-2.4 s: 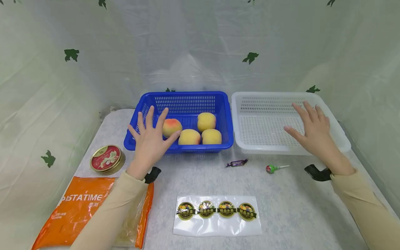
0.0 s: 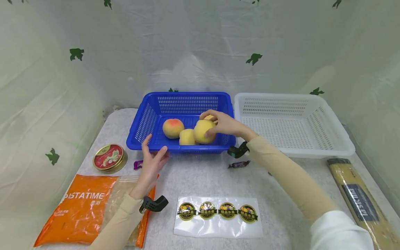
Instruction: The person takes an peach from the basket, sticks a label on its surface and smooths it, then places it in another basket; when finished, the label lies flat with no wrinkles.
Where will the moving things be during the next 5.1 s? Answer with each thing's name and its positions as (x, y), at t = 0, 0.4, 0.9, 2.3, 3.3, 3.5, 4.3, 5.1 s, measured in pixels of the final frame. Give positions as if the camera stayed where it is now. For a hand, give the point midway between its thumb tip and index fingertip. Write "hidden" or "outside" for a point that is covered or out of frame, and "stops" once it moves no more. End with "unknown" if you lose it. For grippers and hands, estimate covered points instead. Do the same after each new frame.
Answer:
yellow peach: (205, 132) (214, 134) (220, 173) (218, 180) stops
round black and gold label: (248, 213) (248, 213) (248, 213) (248, 213) (241, 207) (236, 194) (220, 178) (218, 178)
left hand: (152, 141) (151, 141) (152, 141) (218, 218) (224, 226) (225, 223) (212, 181) (211, 179)
right hand: (197, 128) (209, 128) (213, 168) (237, 197) (237, 198) (232, 185) (216, 170) (218, 179)

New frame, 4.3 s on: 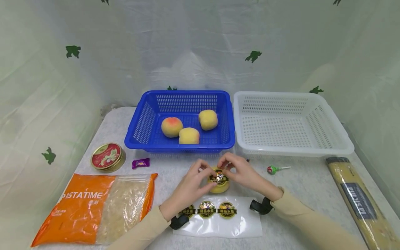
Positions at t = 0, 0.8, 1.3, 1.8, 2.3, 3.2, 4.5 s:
right hand: (215, 170) (217, 179) (218, 177) (218, 172) (216, 169) (215, 172) (217, 175)

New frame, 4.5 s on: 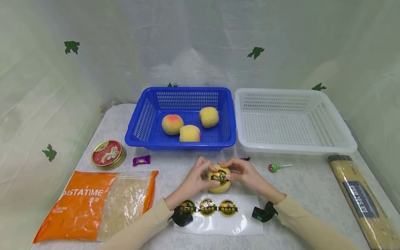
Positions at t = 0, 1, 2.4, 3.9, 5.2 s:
yellow peach: (219, 178) (220, 176) (261, 133) (259, 138) (259, 138)
round black and gold label: (219, 177) (221, 173) (264, 128) (262, 132) (262, 132)
left hand: (212, 178) (221, 174) (261, 130) (157, 140) (153, 137)
right hand: (218, 173) (284, 149) (306, 148) (253, 127) (178, 132)

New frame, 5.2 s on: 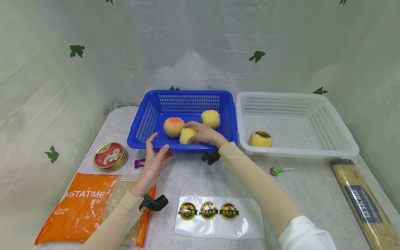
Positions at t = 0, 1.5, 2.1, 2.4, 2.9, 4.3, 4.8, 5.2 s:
yellow peach: (189, 137) (220, 178) stops
round black and gold label: (229, 211) (229, 211) (229, 211) (229, 211) (228, 212) (219, 179) stops
left hand: (155, 139) (156, 140) (177, 155) (204, 211) (208, 224) (212, 181) stops
right hand: (180, 134) (213, 174) (221, 176) (227, 193) (223, 211) (216, 171) (218, 178) (218, 180)

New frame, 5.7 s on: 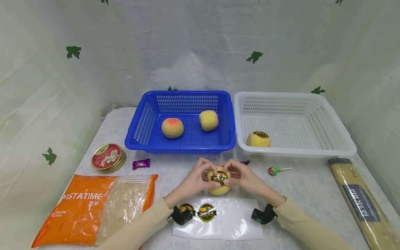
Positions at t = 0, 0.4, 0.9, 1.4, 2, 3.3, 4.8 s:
yellow peach: (219, 181) (219, 180) (219, 181) (219, 182) (219, 182) (219, 182) (239, 158)
round black and gold label: (219, 178) (220, 178) (220, 180) (220, 180) (220, 180) (219, 180) (238, 157)
left hand: (212, 180) (210, 176) (210, 175) (210, 173) (213, 170) (212, 177) (238, 158)
right hand: (219, 177) (216, 175) (218, 173) (217, 171) (217, 169) (220, 175) (309, 152)

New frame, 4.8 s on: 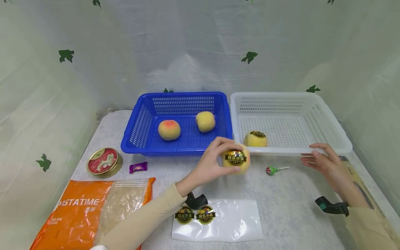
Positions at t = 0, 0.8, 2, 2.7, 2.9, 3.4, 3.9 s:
yellow peach: (236, 159) (254, 116) (249, 126) stops
round black and gold label: (236, 158) (255, 110) (251, 118) stops
left hand: (236, 158) (254, 112) (213, 120) (165, 150) (162, 147) stops
right hand: (306, 151) (306, 151) (305, 151) (248, 119) (224, 109) (195, 103) (193, 117)

